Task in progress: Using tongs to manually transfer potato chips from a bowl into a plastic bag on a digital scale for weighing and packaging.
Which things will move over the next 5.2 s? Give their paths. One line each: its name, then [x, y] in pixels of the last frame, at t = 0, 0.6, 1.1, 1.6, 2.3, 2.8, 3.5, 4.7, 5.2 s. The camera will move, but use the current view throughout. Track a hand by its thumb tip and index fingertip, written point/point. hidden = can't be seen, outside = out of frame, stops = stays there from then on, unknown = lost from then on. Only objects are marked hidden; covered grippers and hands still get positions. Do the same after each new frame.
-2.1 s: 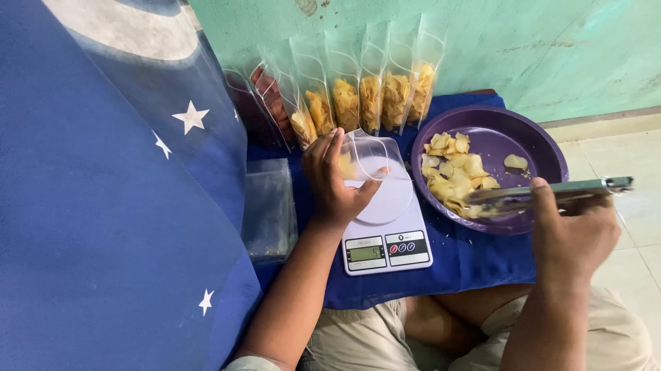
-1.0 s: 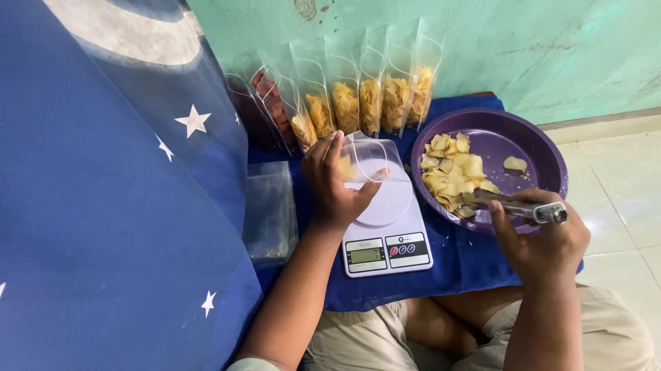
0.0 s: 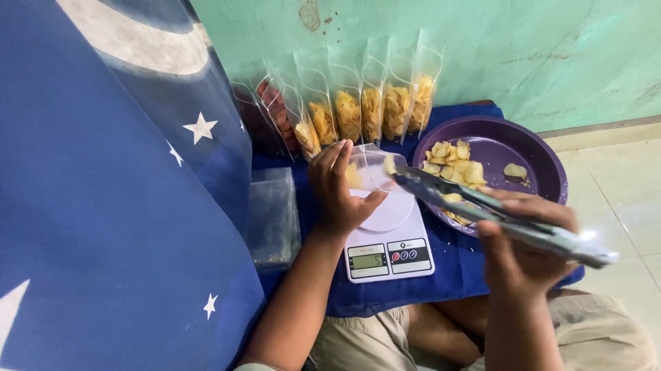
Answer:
metal tongs: [496, 213] [458, 217] [447, 214] [442, 215] [444, 213] [441, 211] [440, 211] [565, 192] [548, 193]
clear plastic zip bag with a few chips: [370, 171] [355, 165] [359, 162] [363, 155] [368, 154] [374, 148] [374, 151] [385, 160] [386, 161]
left hand: [389, 182]/[349, 145] [391, 179]/[332, 141] [389, 190]/[354, 136] [382, 184]/[357, 141] [389, 176]/[364, 156] [395, 181]/[369, 154] [395, 180]/[368, 155] [377, 175]/[368, 147] [377, 177]/[369, 149]
right hand: [480, 225]/[523, 209] [434, 222]/[475, 213] [426, 221]/[462, 207] [423, 218]/[453, 207] [425, 217]/[454, 206] [422, 217]/[450, 206] [420, 217]/[449, 206] [551, 188]/[590, 189] [546, 191]/[569, 193]

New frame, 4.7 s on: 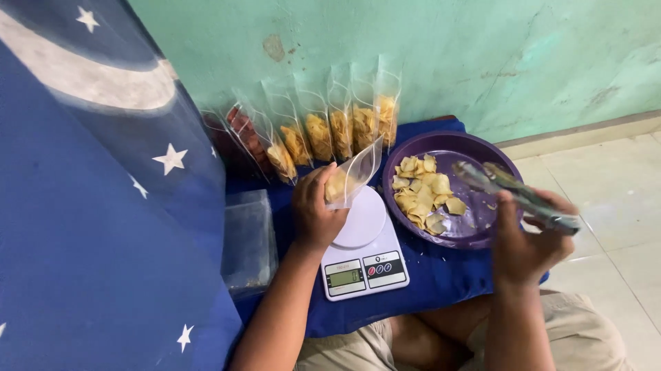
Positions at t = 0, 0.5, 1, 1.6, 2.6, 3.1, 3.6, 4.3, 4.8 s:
metal tongs: [516, 196] [505, 197] [501, 184] [494, 189] [477, 216] [474, 227] [439, 222] [462, 223] [477, 191]
clear plastic zip bag with a few chips: [351, 176] [352, 177] [351, 175] [356, 179] [354, 178] [360, 182] [370, 192] [360, 184] [350, 175]
round potato chip: hidden hidden hidden hidden [397, 172] [396, 182] [383, 182] hidden hidden
left hand: [345, 191]/[333, 165] [346, 192]/[334, 167] [348, 191]/[335, 166] [348, 194]/[336, 167] [332, 188]/[334, 160] [335, 190]/[341, 163] [343, 196]/[353, 169] [335, 190]/[340, 165] [327, 189]/[327, 160]
right hand: [505, 193]/[537, 192] [503, 195]/[523, 195] [493, 181]/[514, 185] [486, 189]/[505, 187] [475, 236]/[495, 230] [476, 246]/[479, 247] [441, 240]/[441, 238] [453, 241]/[467, 223] [462, 207]/[487, 186]

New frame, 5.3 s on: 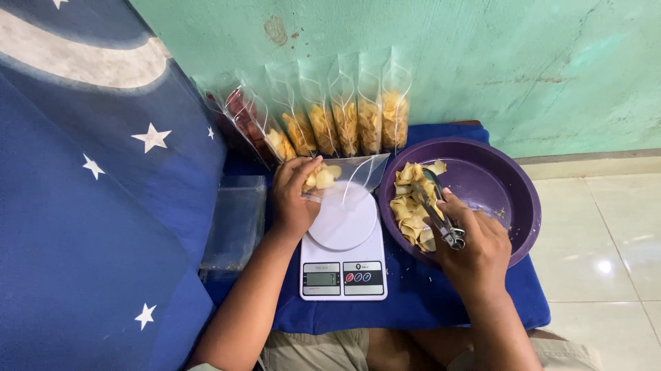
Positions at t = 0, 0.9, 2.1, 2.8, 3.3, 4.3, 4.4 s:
metal tongs: [439, 208] [439, 209] [483, 196] [474, 199] [472, 211] [481, 213] [483, 212]
right hand: [431, 215]/[441, 208] [432, 214]/[441, 208] [475, 210]/[511, 194] [474, 213]/[498, 196] [472, 225]/[502, 208] [477, 227]/[521, 206] [477, 226]/[521, 205]

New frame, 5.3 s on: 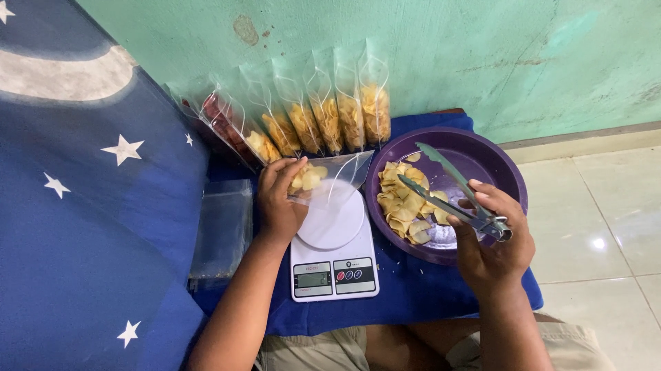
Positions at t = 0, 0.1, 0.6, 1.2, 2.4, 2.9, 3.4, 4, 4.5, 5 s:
metal tongs: [456, 198] [455, 200] [442, 205] [433, 205] [466, 231] [438, 252] [394, 241] [448, 247] [460, 204] [440, 204]
clear plastic zip bag with a few chips: [330, 177] [331, 177] [331, 177] [331, 178] [328, 176] [333, 181] [348, 198] [334, 186] [326, 177] [326, 178]
oval potato chip: hidden hidden hidden hidden [382, 174] [363, 185] [333, 193] hidden hidden hidden
left hand: [314, 182]/[305, 159] [315, 182]/[304, 158] [315, 183]/[305, 160] [312, 183]/[305, 161] [303, 189]/[302, 159] [305, 190]/[307, 162] [317, 200]/[325, 172] [305, 188]/[306, 165] [303, 189]/[301, 161] [306, 186]/[302, 160]
right hand: [451, 210]/[482, 195] [449, 211]/[477, 198] [436, 210]/[453, 207] [435, 214]/[437, 206] [470, 247]/[497, 244] [443, 274]/[464, 274] [406, 265]/[412, 257] [464, 272]/[490, 255] [456, 220]/[484, 204] [445, 209]/[449, 208]

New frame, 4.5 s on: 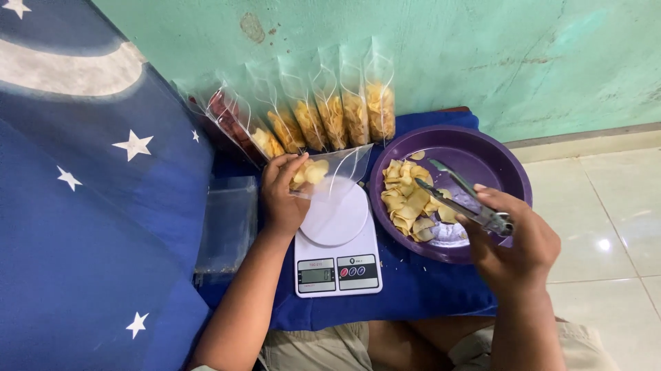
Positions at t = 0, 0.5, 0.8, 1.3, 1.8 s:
metal tongs: [465, 200] [444, 199] [458, 202] [458, 236] [445, 252]
yellow potato chip: hidden hidden [413, 160] [375, 181] [375, 192]
right hand: [461, 215]/[488, 199] [450, 204]/[454, 203] [458, 213]/[474, 204] [465, 259]/[496, 248] [455, 276]/[474, 271]

